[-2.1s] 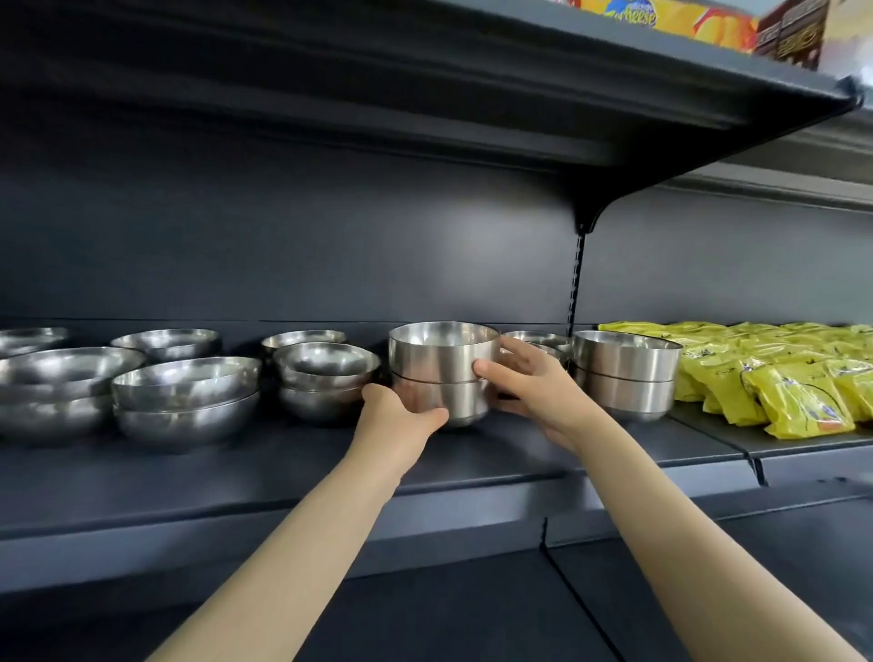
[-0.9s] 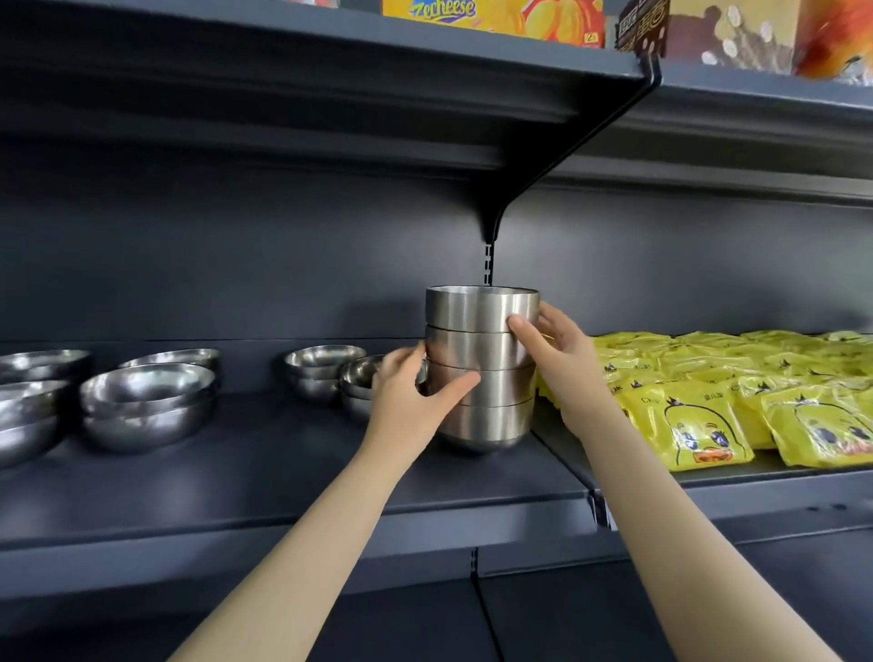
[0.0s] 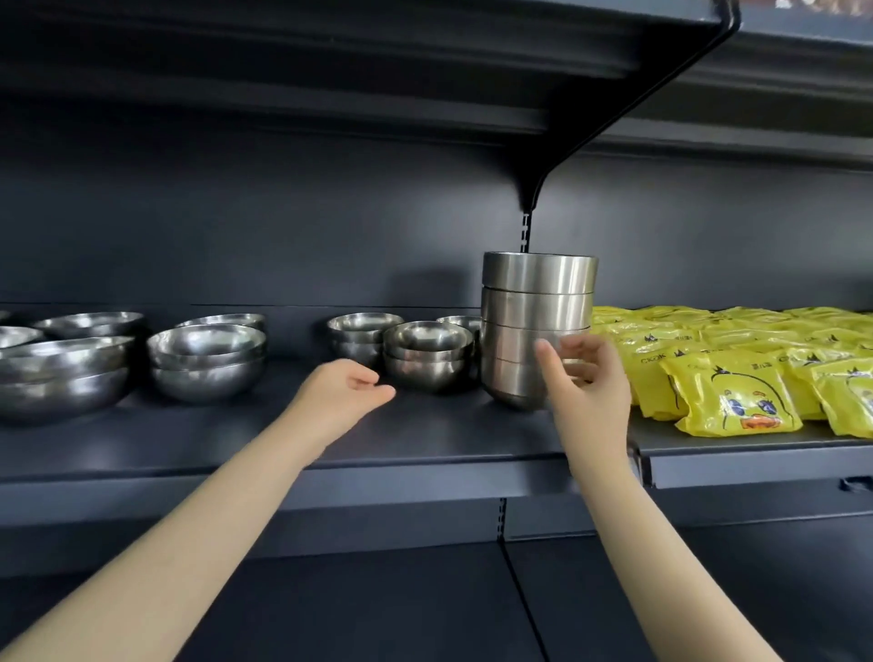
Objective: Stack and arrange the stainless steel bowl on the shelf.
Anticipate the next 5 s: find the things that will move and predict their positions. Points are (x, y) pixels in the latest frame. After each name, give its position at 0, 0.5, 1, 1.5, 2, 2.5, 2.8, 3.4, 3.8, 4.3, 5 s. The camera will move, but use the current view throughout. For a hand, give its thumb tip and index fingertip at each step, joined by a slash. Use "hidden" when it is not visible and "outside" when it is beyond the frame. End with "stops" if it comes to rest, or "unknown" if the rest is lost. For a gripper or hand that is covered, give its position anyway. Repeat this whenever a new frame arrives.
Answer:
pair of small round steel bowls: (362, 336) (362, 336) (355, 329) (331, 317) (338, 274) (352, 304) (349, 307) (336, 306) (309, 295) (295, 299) (295, 299)
pair of small round steel bowls: (427, 356) (411, 348) (409, 347) (406, 350) (382, 350) (389, 364) (390, 365) (376, 357) (358, 345) stops
pair of round steel bowls: (465, 328) (465, 328) (465, 328) (465, 328) (465, 328) (465, 328) (465, 328) (465, 328) (465, 328) (465, 328) (436, 333)
left hand: (392, 389)/(378, 379) (368, 349)/(305, 331) (378, 345)/(327, 325) (357, 325)/(335, 327) (362, 290)/(350, 286) (378, 320)/(376, 306) (381, 331)/(379, 312) (315, 385)/(310, 378) (317, 386)/(314, 377) (294, 403)/(290, 385) (213, 396)/(171, 391)
right hand: (541, 340)/(559, 342) (393, 364)/(462, 343) (402, 373)/(447, 355) (401, 377)/(438, 359) (373, 380)/(411, 359) (384, 375)/(428, 345) (382, 375)/(421, 354) (376, 371)/(405, 356) (360, 354)/(385, 340) (404, 329)/(453, 317) (407, 342)/(480, 337)

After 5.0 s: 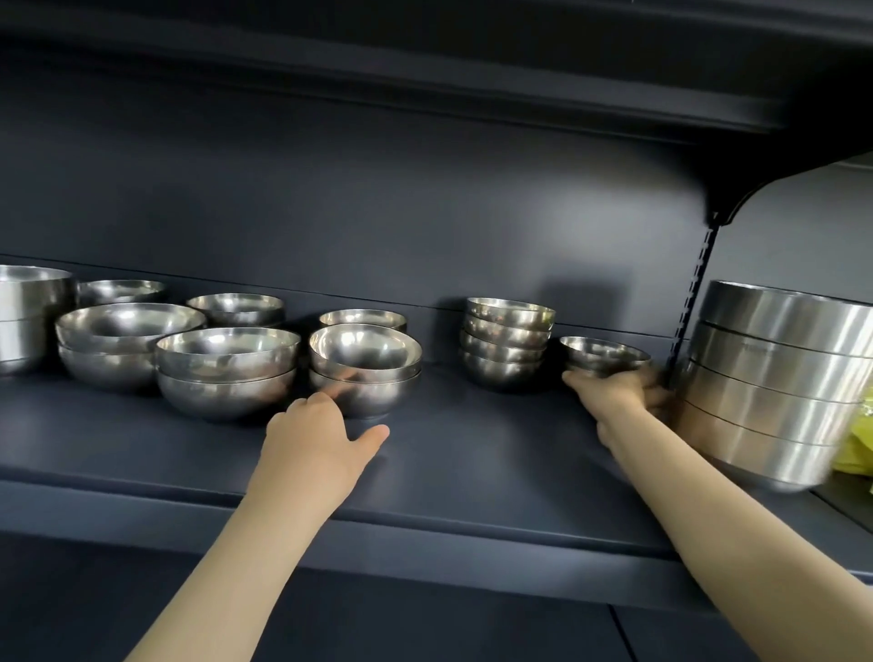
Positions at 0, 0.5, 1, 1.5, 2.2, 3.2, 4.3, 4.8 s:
pair of round steel bowls: (603, 364) (591, 364) (587, 372) (586, 381) (576, 421) (565, 424) (566, 432) (566, 432)
pair of round steel bowls: (364, 369) (376, 369) (377, 369) (383, 368) (393, 370) (559, 340) (575, 366) (576, 368)
left hand: (382, 416)/(332, 400) (381, 407)/(344, 401) (402, 402)/(323, 371) (400, 393)/(359, 378) (407, 378)/(381, 363) (549, 361)/(551, 344) (562, 358)/(553, 330) (560, 351)/(560, 354)
right hand: (562, 369)/(645, 373) (544, 358)/(639, 370) (572, 370)/(606, 384) (561, 381)/(598, 386) (586, 453)/(595, 424) (581, 460)/(589, 416) stops

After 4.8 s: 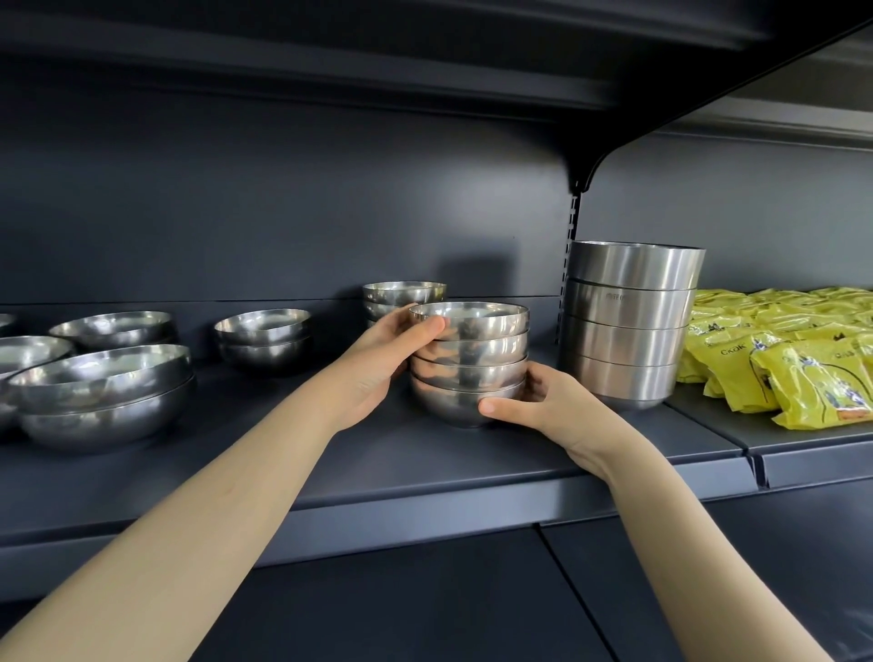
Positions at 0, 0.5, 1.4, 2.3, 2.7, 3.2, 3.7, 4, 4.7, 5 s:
pair of round steel bowls: (469, 393) (498, 386) (521, 378) stops
pair of round steel bowls: (469, 334) (500, 331) (513, 329) stops
pair of round steel bowls: (102, 397) (102, 397) (102, 397) (89, 403) (126, 391) (138, 389) (135, 389) (143, 394) (112, 422) (116, 422)
pair of round steel bowls: (263, 338) (263, 338) (263, 338) (263, 338) (263, 338) (265, 336) (260, 338) (230, 287) (88, 350) (99, 348)
left hand: (443, 321)/(447, 323) (406, 364)/(403, 364) (261, 457)/(258, 452) (79, 439)/(37, 451) (104, 416)/(53, 440) (108, 420)/(98, 406) (105, 421)/(105, 408) (102, 433)/(113, 422) (79, 447)/(107, 418) (80, 445)/(96, 366)
right hand: (477, 412)/(483, 377) (500, 402)/(513, 378) (441, 431)/(455, 389) (266, 409)/(288, 344) (268, 373)/(296, 320) (250, 359)/(306, 314) (222, 341)/(282, 319) (213, 294)/(261, 274) (50, 373)/(159, 319) (67, 373)/(164, 320)

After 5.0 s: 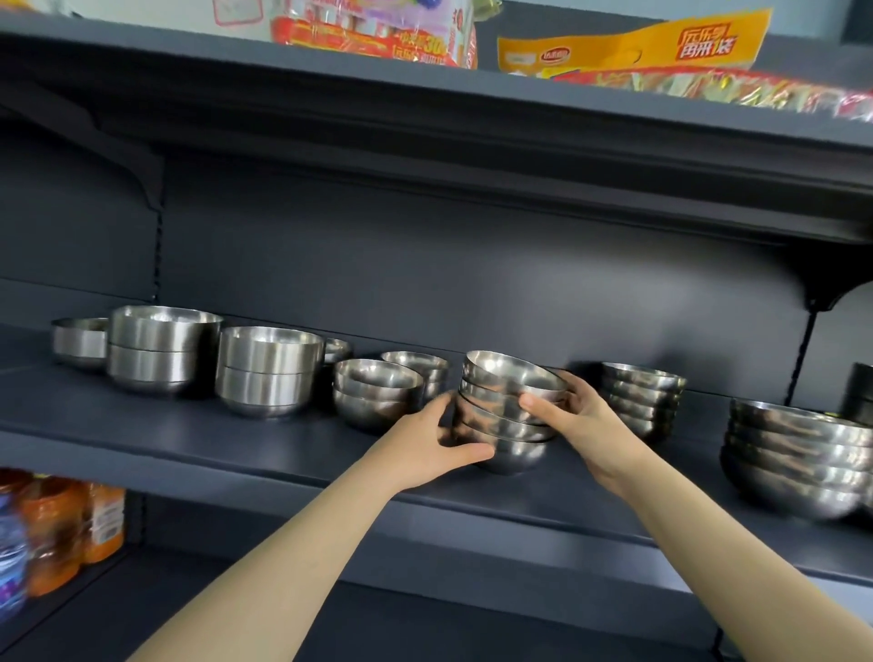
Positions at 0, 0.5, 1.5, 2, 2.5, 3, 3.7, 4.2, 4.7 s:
pair of round steel bowls: (503, 441) (539, 447) (673, 459) (667, 460) (666, 460) (658, 450) stops
pair of round steel bowls: (513, 388) (544, 391) (667, 408) (659, 407) stops
left hand: (497, 453)/(464, 396) (529, 457)/(514, 429) (675, 469)/(651, 438) (680, 454)/(656, 440) (685, 452)/(658, 433) (635, 448)/(583, 401) (371, 438)/(334, 418) (378, 408)/(355, 399) (377, 404)/(366, 395)
right hand: (521, 403)/(526, 373) (555, 392)/(574, 374) (705, 416)/(706, 391) (698, 418)/(705, 384) (716, 411)/(704, 368) (690, 403)/(671, 353) (472, 397)/(474, 354) (442, 389)/(456, 356) (419, 383)/(426, 359)

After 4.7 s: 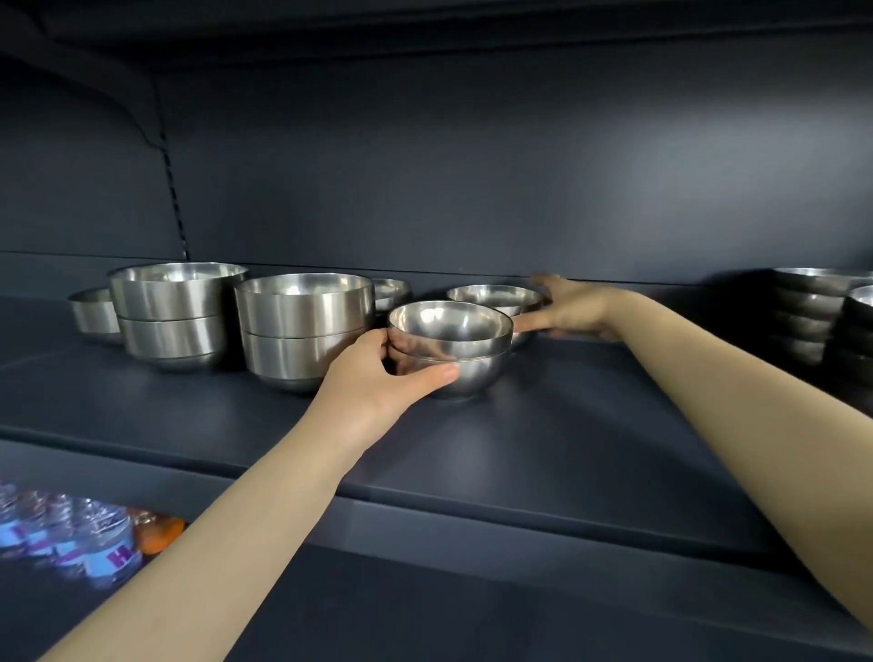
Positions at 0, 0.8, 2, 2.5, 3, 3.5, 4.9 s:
pair of round steel bowls: (450, 347) (452, 351) (472, 353) (472, 367) (507, 374) (620, 364) (649, 337)
pair of round steel bowls: (499, 308) (550, 329) (503, 255) (476, 300) (514, 308) (622, 305) (670, 288)
left hand: (454, 367)/(437, 354) (458, 368)/(442, 352) (460, 385)/(446, 360) (461, 384)/(433, 353) (493, 391)/(479, 376) (605, 380)/(584, 358) (354, 457)/(368, 429)
right hand: (503, 327)/(508, 293) (549, 344)/(580, 281) (503, 283)/(519, 239) (475, 334)/(497, 267) (534, 343)/(547, 252) (674, 332)/(656, 259) (435, 329)/(447, 279)

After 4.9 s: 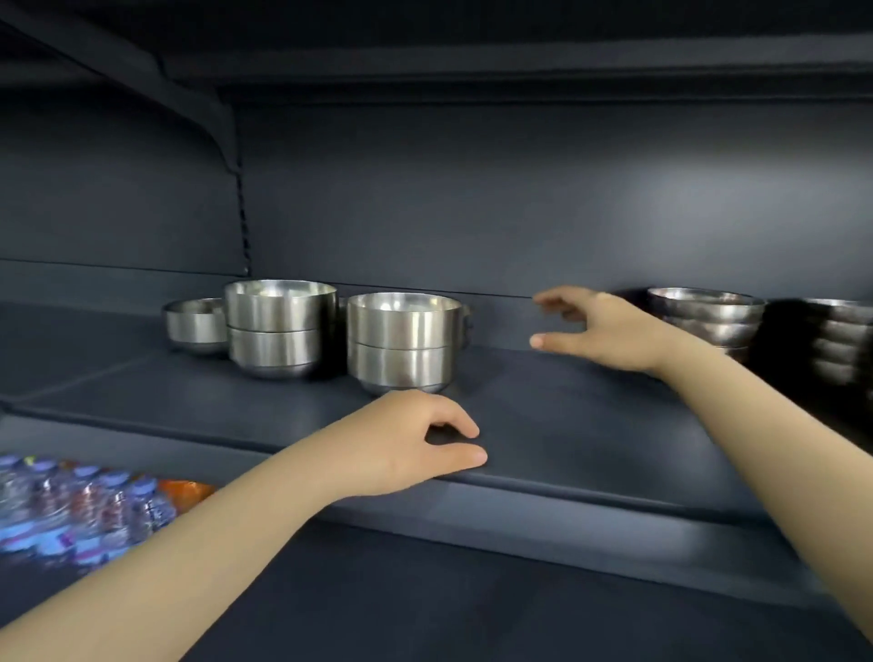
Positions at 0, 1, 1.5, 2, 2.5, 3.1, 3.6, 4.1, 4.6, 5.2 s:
pair of straight-sided steel bowls: (402, 343) (399, 344) (493, 343) (510, 340) (590, 342) (605, 334) (621, 339) stops
straight-sided steel bowl: (280, 306) (290, 310) (291, 308) (357, 317) (465, 324) (511, 322) (516, 324) (523, 326) (544, 268) (595, 285)
straight-sided steel bowl: (280, 352) (293, 355) (294, 354) (358, 368) (464, 377) (510, 370) (514, 375) (520, 379) (520, 365) (519, 365)
left hand: (487, 453)/(483, 432) (307, 332)/(249, 307) (310, 328)/(227, 281) (369, 337)/(304, 283) (487, 346)/(419, 286) (530, 340)/(447, 298) (511, 375)/(495, 340) (510, 378)/(506, 338) (505, 378)/(512, 340) (502, 381)/(510, 343)
right hand: (529, 346)/(531, 302) (396, 367)/(431, 319) (479, 359)/(513, 326) (497, 354)/(534, 328) (580, 357)/(616, 347) (620, 339)/(646, 294) (531, 325)/(539, 272) (534, 331)/(532, 273) (548, 265)/(561, 222) (575, 269)/(622, 239)

